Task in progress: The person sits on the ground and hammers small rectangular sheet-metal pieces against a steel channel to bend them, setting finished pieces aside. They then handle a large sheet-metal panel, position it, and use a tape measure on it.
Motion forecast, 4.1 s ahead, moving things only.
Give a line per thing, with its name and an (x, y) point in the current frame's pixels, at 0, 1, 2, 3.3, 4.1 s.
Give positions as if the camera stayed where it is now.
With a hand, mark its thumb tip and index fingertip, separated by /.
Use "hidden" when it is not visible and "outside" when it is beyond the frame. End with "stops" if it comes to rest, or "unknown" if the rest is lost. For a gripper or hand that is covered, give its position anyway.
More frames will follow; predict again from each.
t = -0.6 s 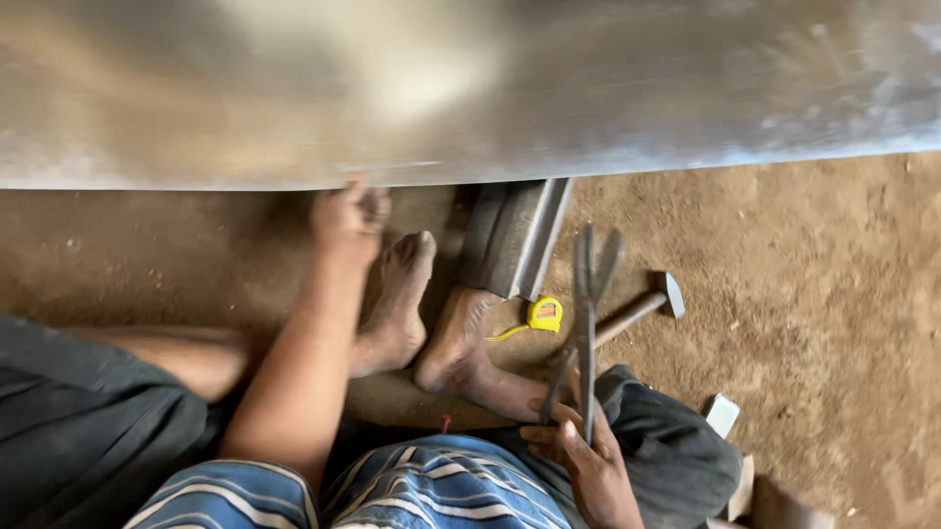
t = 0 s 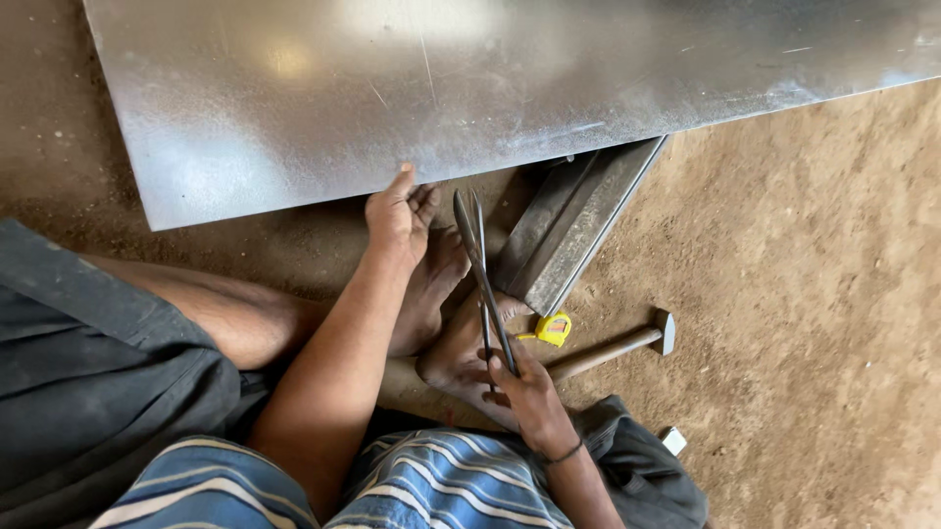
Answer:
large shiny sheet-metal panel: (470, 81) (417, 109) (415, 112) (542, 92) outside
long metal tin snips: (484, 282) (467, 225) (468, 222) (637, 383) (498, 346)
left hand: (413, 149)/(422, 156) (416, 154)/(414, 161) (414, 156)/(405, 177) unknown
right hand: (495, 363)/(493, 339) (481, 312)/(489, 271) (482, 310)/(489, 309) (592, 378)/(585, 370) (640, 165)/(618, 168)

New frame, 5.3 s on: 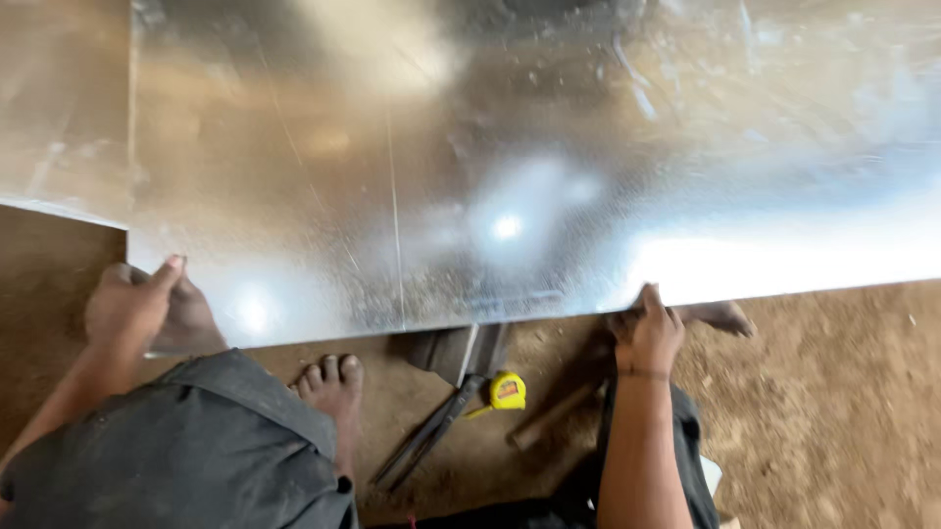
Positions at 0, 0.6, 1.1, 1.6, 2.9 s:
large shiny sheet-metal panel: (529, 159) (512, 171) (511, 155) (544, 154) (524, 127)
yellow tape measure: (507, 392) (507, 392) (507, 392) (507, 392) (355, 337)
left hand: (185, 247)/(149, 276) (286, 183)/(237, 201) (219, 134)/(222, 157) (253, 199)/(202, 157) (349, 316)/(360, 307)
right hand: (653, 283)/(637, 286) (647, 243)/(623, 262) (517, 374)/(543, 354) (522, 383)/(538, 358) (353, 312)/(354, 266)

